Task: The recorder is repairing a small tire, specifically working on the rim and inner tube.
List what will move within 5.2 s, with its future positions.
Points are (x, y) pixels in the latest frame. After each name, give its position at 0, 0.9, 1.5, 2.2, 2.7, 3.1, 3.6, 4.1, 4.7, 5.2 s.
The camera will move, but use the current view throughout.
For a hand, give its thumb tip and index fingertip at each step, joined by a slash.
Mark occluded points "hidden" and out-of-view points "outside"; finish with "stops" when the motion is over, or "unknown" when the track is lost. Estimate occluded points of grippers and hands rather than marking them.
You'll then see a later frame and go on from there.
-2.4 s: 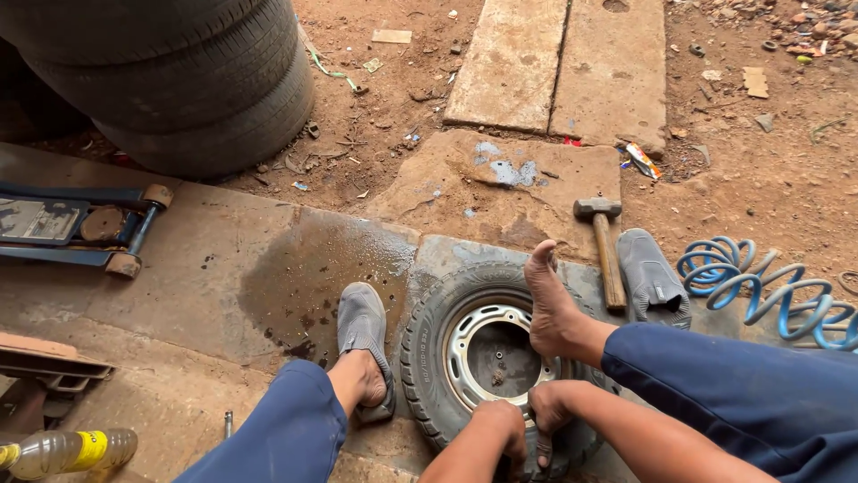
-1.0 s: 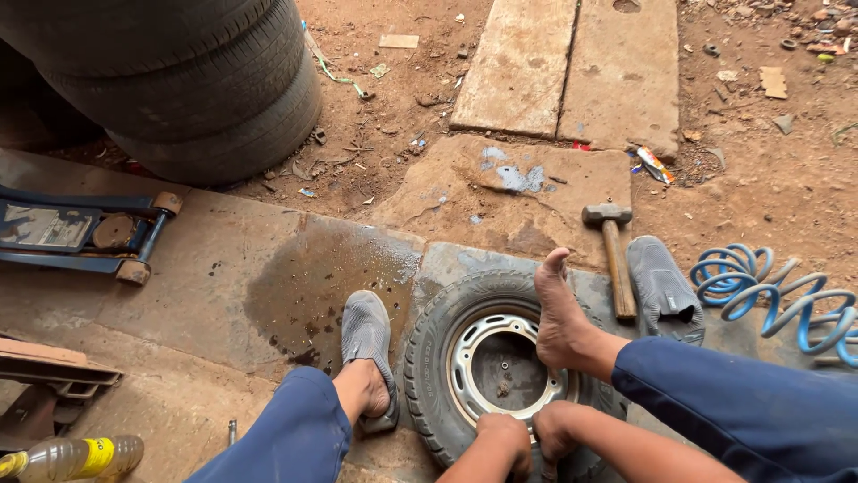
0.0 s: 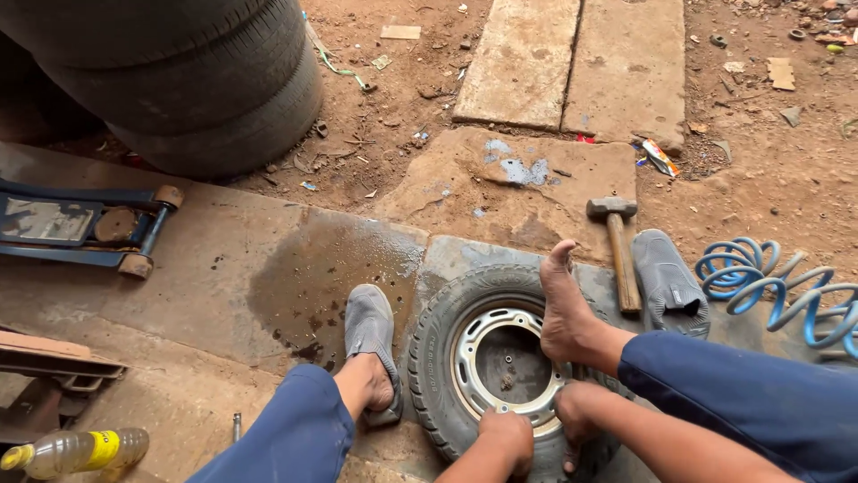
small black tire with silver rim: (516, 369) (519, 370) (511, 369) (517, 364) (512, 364) (494, 356) (505, 363) (501, 361) (505, 381) (519, 386)
left hand: (519, 480)/(519, 445) (476, 456)/(482, 412) (490, 422)/(484, 420) (484, 432)/(477, 427) (479, 429)/(474, 423) (505, 365)/(495, 346) (527, 366)/(507, 346) (540, 337)/(528, 339) (529, 335)/(521, 340) (528, 334)/(520, 329)
right hand: (573, 473)/(579, 426) (509, 472)/(512, 441) (528, 411)/(487, 399) (491, 414)/(470, 398) (526, 407)/(512, 406) (542, 392)/(533, 372) (600, 377)/(625, 358) (559, 380)/(619, 335) (566, 351)/(575, 288) (568, 342)/(564, 283)

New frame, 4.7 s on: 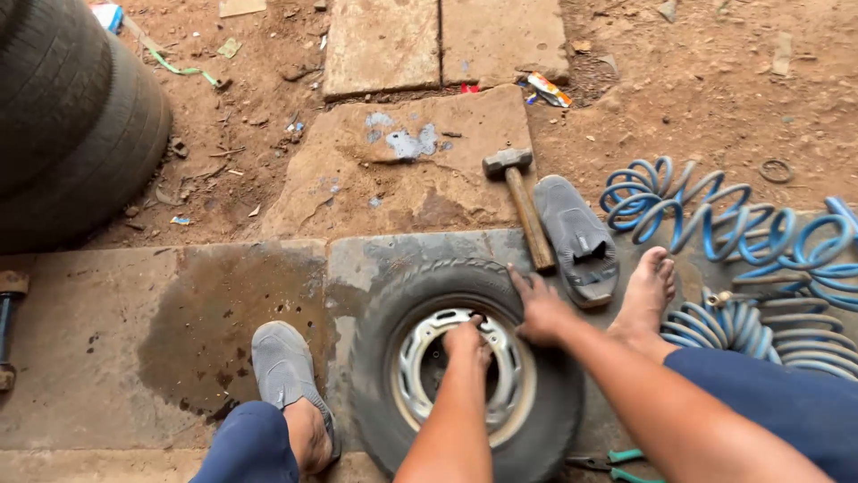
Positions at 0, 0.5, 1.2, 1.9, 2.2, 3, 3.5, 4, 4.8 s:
small black tire with silver rim: (464, 376) (478, 379) (477, 377) (480, 379) (480, 380) (478, 381) (486, 376) (473, 362) (474, 365)
left hand: (481, 315)/(474, 322) (477, 319)/(469, 314) (464, 310)/(474, 316) (471, 312)/(474, 312) (470, 313)/(476, 318) (464, 313)/(472, 320) (458, 312)/(477, 323) (443, 332)/(405, 263) (454, 311)/(467, 324)
right hand: (518, 333)/(513, 264) (517, 324)/(502, 261) (494, 334)/(502, 259) (488, 341)/(485, 263) (483, 336)/(488, 261) (481, 341)/(482, 261) (488, 331)/(470, 256) (483, 321)/(485, 249) (485, 329)/(473, 263)

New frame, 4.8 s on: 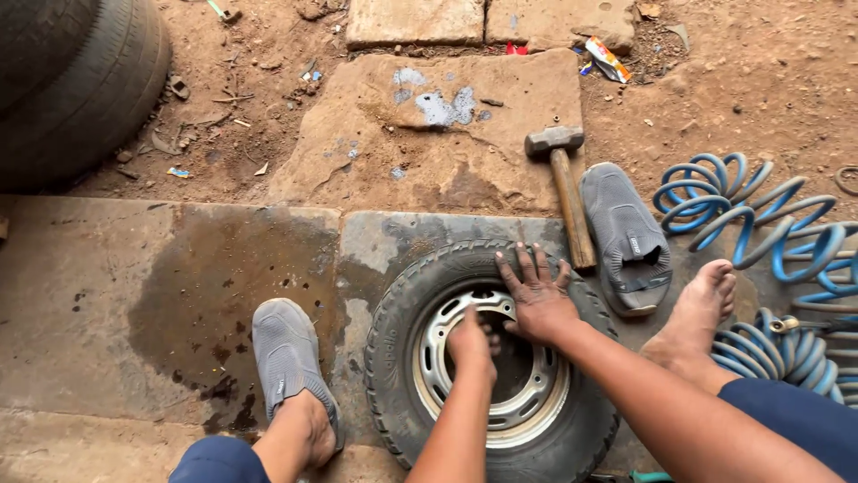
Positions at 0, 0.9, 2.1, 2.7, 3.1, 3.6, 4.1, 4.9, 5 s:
left hand: (472, 304)/(484, 317) (467, 289)/(484, 290) (506, 315)/(505, 302) (492, 301)/(501, 303) (484, 299)/(488, 295) (487, 291)/(498, 287) (484, 308)/(498, 298) (469, 303)/(487, 303) (473, 307)/(490, 318)
right hand: (507, 329)/(500, 257) (488, 292)/(501, 292) (480, 292)/(499, 288) (484, 291)/(496, 283) (482, 293)/(494, 291) (480, 292)/(492, 292) (482, 298)/(489, 297) (495, 330)/(493, 300) (492, 338)/(494, 304)

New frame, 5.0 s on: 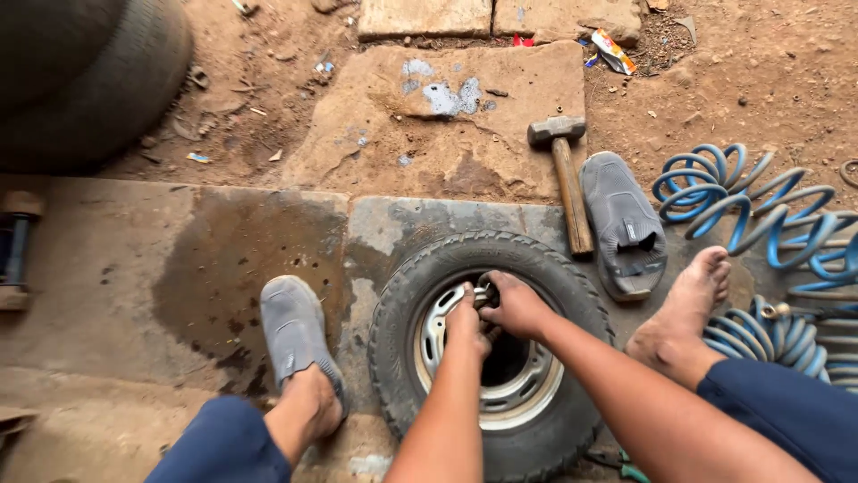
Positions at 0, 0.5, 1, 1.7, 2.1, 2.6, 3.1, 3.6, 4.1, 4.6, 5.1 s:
small black tire with silver rim: (489, 350) (469, 369) (472, 356) (466, 335) (490, 321) (501, 327) (501, 327) (500, 305) (510, 331) (487, 309) (467, 337)
left hand: (467, 284)/(484, 295) (370, 262)/(372, 274) outside/(230, 447) unknown
right hand: (484, 312)/(487, 280) (475, 406)/(475, 359) outside/(450, 406) (481, 456)/(475, 400) (542, 399)/(544, 360) (472, 271)/(486, 250) (405, 39)/(419, 3) (447, 135)/(462, 138) (463, 172)/(474, 156) (449, 153)/(466, 140) (498, 227)/(522, 221)

